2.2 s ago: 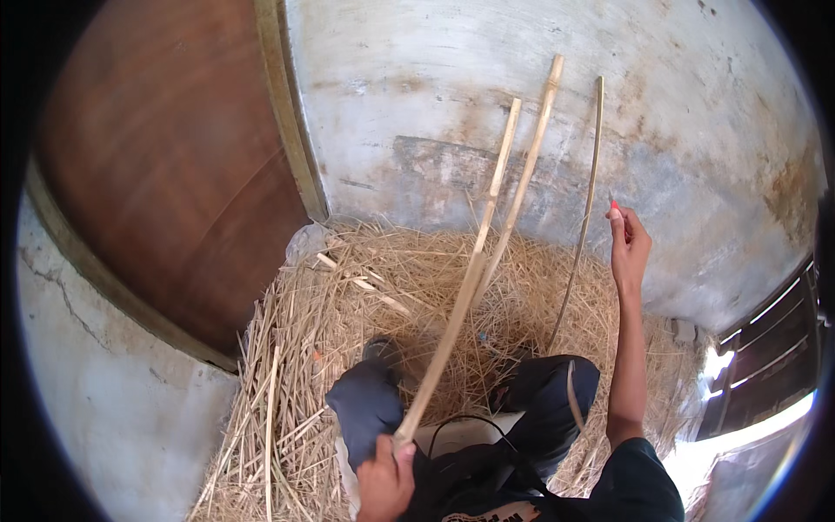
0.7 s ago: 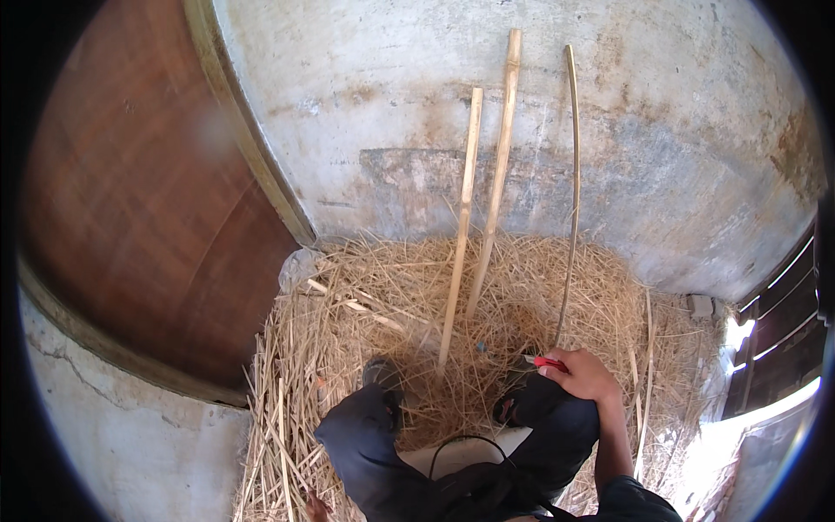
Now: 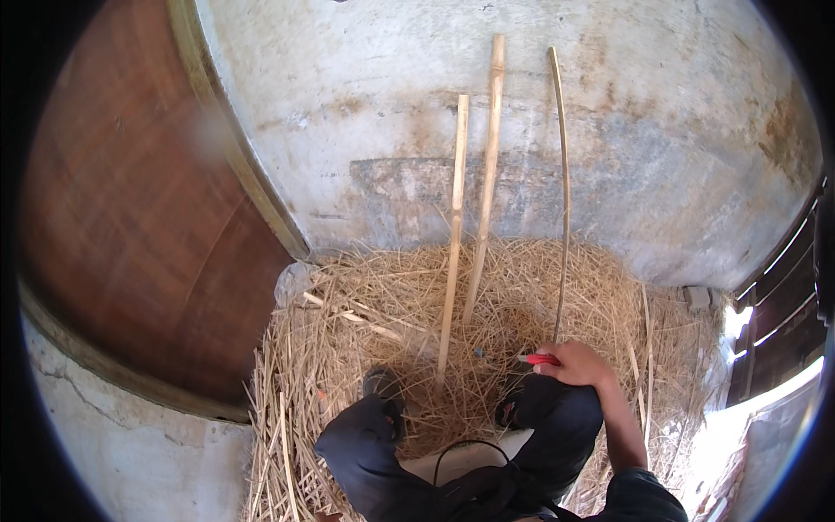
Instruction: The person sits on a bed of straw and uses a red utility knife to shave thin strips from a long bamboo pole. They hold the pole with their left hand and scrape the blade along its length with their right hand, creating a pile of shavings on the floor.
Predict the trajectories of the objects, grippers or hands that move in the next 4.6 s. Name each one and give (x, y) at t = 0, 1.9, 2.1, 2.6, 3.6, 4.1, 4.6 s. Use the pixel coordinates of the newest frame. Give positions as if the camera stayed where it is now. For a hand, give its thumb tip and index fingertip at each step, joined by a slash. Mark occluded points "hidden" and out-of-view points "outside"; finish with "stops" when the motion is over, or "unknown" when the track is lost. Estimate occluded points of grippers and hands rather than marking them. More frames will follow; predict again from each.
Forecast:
red utility knife: (540, 359) (647, 130) (670, 148) (786, 150) (416, 384) (513, 305) (521, 317)
wide split bamboo pole: (489, 176) (606, 146) (617, 161) (689, 171) (374, 321) (427, 364) (445, 379)
left hand: (330, 491)/(334, 501) (308, 411)/(298, 398) (306, 410)/(291, 395) (307, 415)/(285, 390) (373, 459)/(381, 444) (379, 502)/(385, 494) (390, 511)/(398, 498)
right hand: (536, 370)/(539, 357) (614, 107)/(606, 97) (630, 115)/(617, 96) unknown

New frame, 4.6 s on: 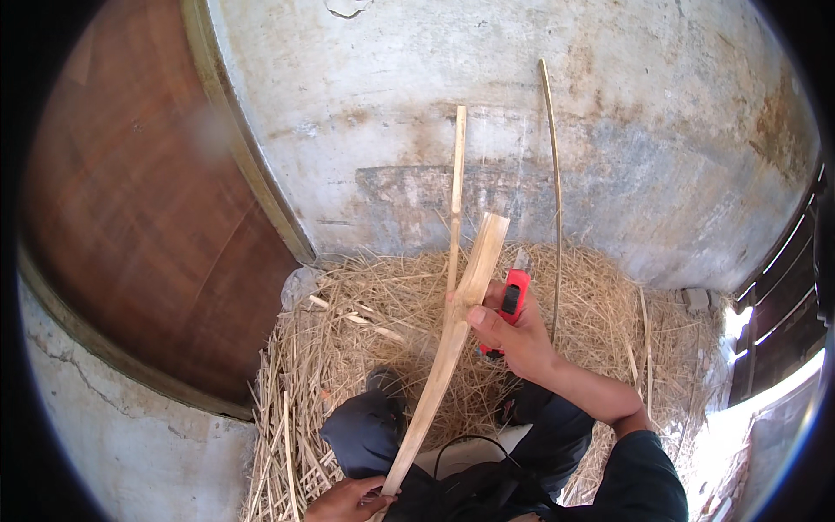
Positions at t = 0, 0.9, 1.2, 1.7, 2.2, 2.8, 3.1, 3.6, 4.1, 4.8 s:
red utility knife: (511, 300) (518, 330) (512, 333) (489, 377) (468, 383) (562, 246) (471, 381) (462, 388) (474, 361) (599, 217)
wide split bamboo pole: (444, 363) (447, 392) (447, 390) (435, 380) (435, 385) (446, 417) (435, 395) (439, 393) (434, 406) (450, 439)
left hand: (390, 500)/(397, 487) (435, 422)/(434, 429) (451, 411)/(446, 409) (426, 405)/(430, 415) (435, 411)/(424, 411) (438, 444)/(433, 430) (432, 420)/(426, 422) (438, 418)/(424, 420) (433, 431)/(421, 433) (438, 465)/(437, 452)
right hand: (467, 312)/(455, 295) (475, 357)/(450, 328) (467, 356)/(445, 329) (474, 394)/(473, 358) (460, 397)/(460, 364) (552, 252)/(555, 246) (463, 390)/(467, 365) (455, 400)/(460, 371) (465, 374)/(475, 346) (600, 220)/(588, 220)

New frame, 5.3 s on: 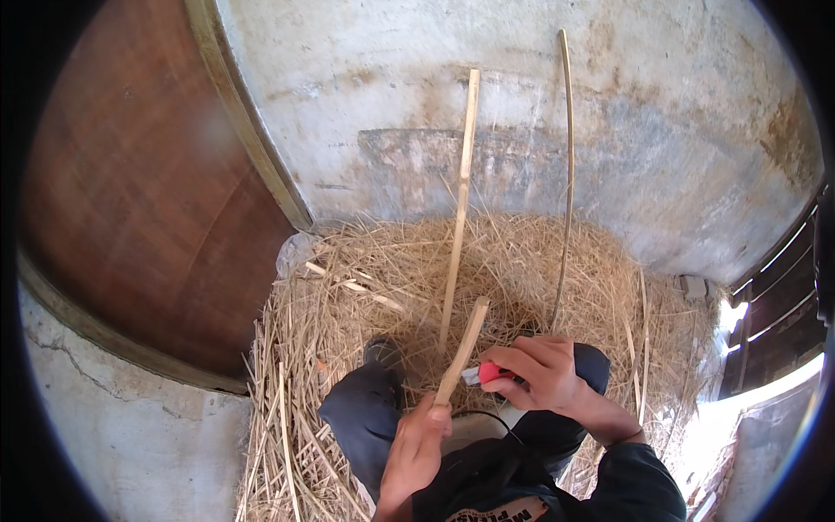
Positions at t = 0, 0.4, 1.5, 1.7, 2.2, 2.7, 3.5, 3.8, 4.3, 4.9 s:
red utility knife: (489, 373) (480, 381) (489, 370) (473, 385) (472, 381) (513, 354) (478, 389) (479, 388) (600, 266) (492, 387)
wide split bamboo pole: (449, 384) (453, 384) (446, 386) (446, 381) (448, 381) (437, 386) (452, 381) (451, 382) (458, 413) (457, 392)
left hand: (437, 406)/(446, 418) (448, 403)/(445, 406) (444, 411)/(435, 412) (448, 407)/(437, 406) (450, 408)/(433, 407) (442, 410)/(429, 410) (462, 408)/(435, 408) (458, 409)/(434, 416) (458, 434)/(442, 433) (462, 417)/(442, 421)
right hand: (479, 387)/(488, 354) (472, 392)/(479, 359) (480, 381)/(490, 353) (468, 397)/(475, 367) (468, 391)/(477, 366) (497, 366)/(506, 351) (471, 398)/(479, 371) (472, 395)/(483, 370) (591, 267)/(587, 261) (480, 400)/(490, 370)

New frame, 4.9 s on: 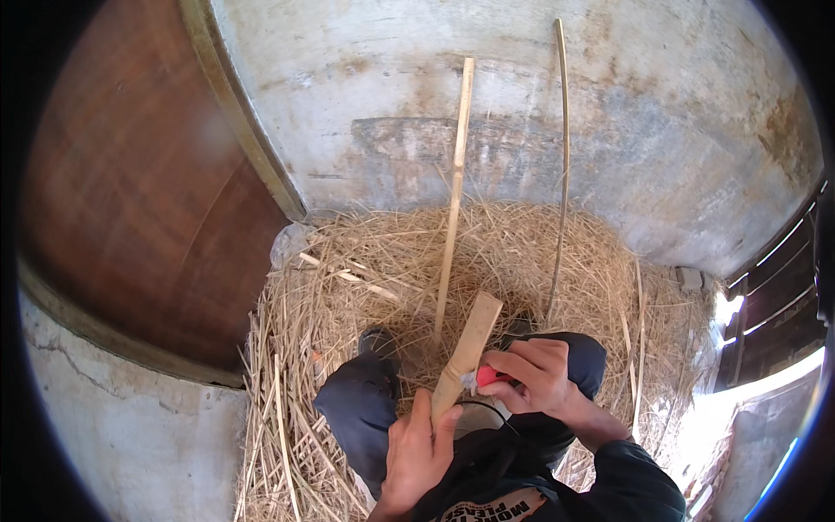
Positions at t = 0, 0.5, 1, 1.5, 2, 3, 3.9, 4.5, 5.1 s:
red utility knife: (487, 377) (528, 305) (487, 375) (479, 378) (536, 299) (478, 376) (525, 332) (477, 371) (557, 250)
wide split bamboo pole: (451, 382) (453, 393) (449, 379) (453, 377) (457, 393) (453, 377) (448, 393) (448, 375) (438, 396)
left hand: (457, 408)/(437, 411) (459, 418)/(438, 418) (446, 408)/(435, 393) (453, 400)/(442, 401) (452, 423)/(444, 414) (445, 403)/(449, 403) (444, 421)/(435, 418) (451, 402)/(433, 405) (436, 416)/(432, 424)
right hand: (475, 390)/(485, 360) (514, 312)/(525, 294) (476, 387)/(485, 360) (469, 390)/(483, 360) (524, 301)/(536, 284) (467, 387)/(479, 359) (513, 338)/(521, 321) (470, 379)/(483, 351) (545, 250)/(539, 239)

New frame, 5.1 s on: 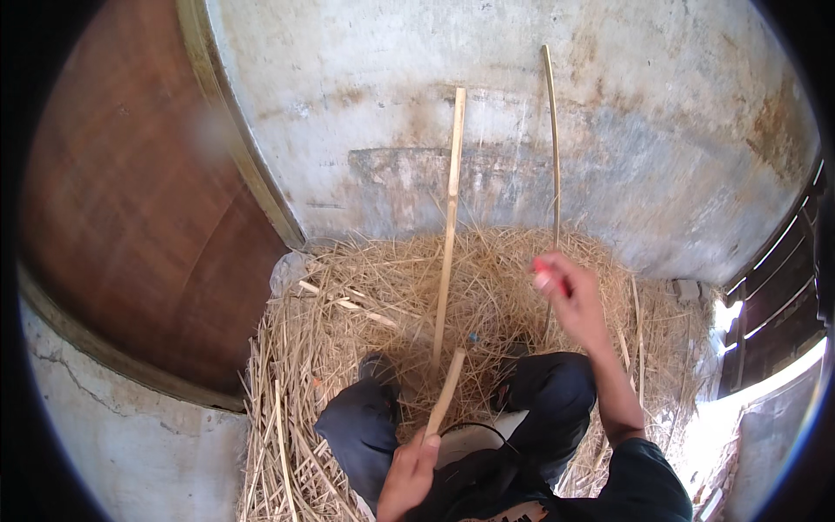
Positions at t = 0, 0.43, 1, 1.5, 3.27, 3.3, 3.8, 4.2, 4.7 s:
red utility knife: (548, 274) (503, 335) (513, 337) (513, 326) (464, 369) (464, 369) (585, 242) (467, 369) (461, 373)
wide split bamboo pole: (437, 418) (442, 417) (450, 417) (449, 401) (440, 386) (440, 387) (441, 412) (431, 386) (441, 380)
left hand: (436, 437)/(433, 445) (417, 418)/(432, 455) (439, 441)/(461, 447) (448, 413)/(460, 425) (445, 399)/(447, 393) (445, 399)/(447, 394) (446, 426)/(447, 424) (438, 401)/(435, 391) (440, 395)/(440, 396)
right hand: (536, 275)/(531, 265) (468, 362)/(446, 340) (473, 368)/(459, 346) (491, 347)/(483, 322) (461, 376)/(473, 353) (460, 377)/(473, 353) (570, 240)/(573, 233) (463, 383)/(470, 354) (460, 384)/(467, 354)

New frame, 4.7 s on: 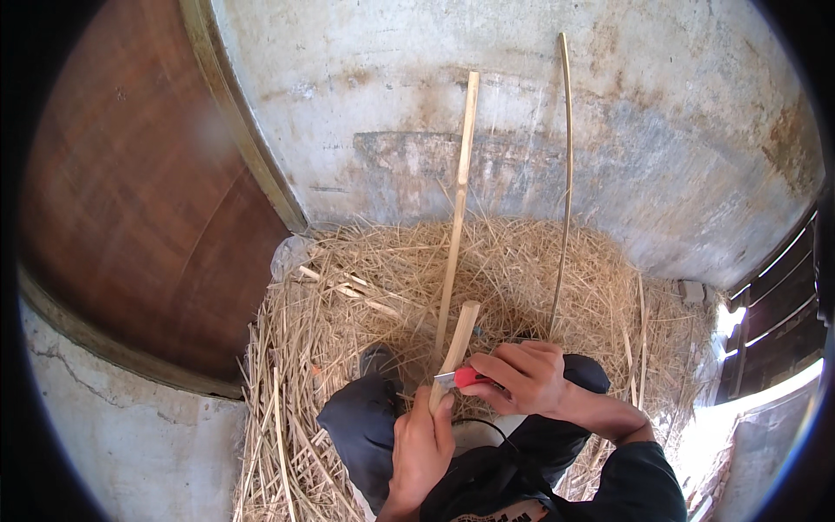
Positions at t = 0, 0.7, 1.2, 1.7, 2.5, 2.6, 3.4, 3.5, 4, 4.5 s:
red utility knife: (466, 377) (466, 375) (550, 286) (468, 384) (466, 383) (466, 382) (472, 372) (473, 369) (537, 321) (465, 395)
wide split bamboo pole: (444, 382) (438, 391) (436, 415) (434, 388) (440, 387) (440, 387) (436, 397) (436, 398) (428, 393) (439, 397)
left hand: (443, 398)/(443, 398) (438, 409)/(437, 410) (436, 431)/(436, 427) (433, 406)/(434, 409) (438, 406)/(436, 407) (442, 407)/(434, 410) (434, 420)/(429, 419) (433, 423)/(429, 420) (426, 416)/(428, 415) (442, 414)/(438, 409)
right hand: (464, 388)/(473, 358) (461, 381)/(474, 356) (536, 286)/(543, 271) (467, 396)/(472, 368) (463, 394)/(474, 366) (464, 393)/(474, 365) (466, 381)/(479, 355) (468, 377)/(482, 353) (516, 324)/(523, 310) (461, 407)/(468, 379)

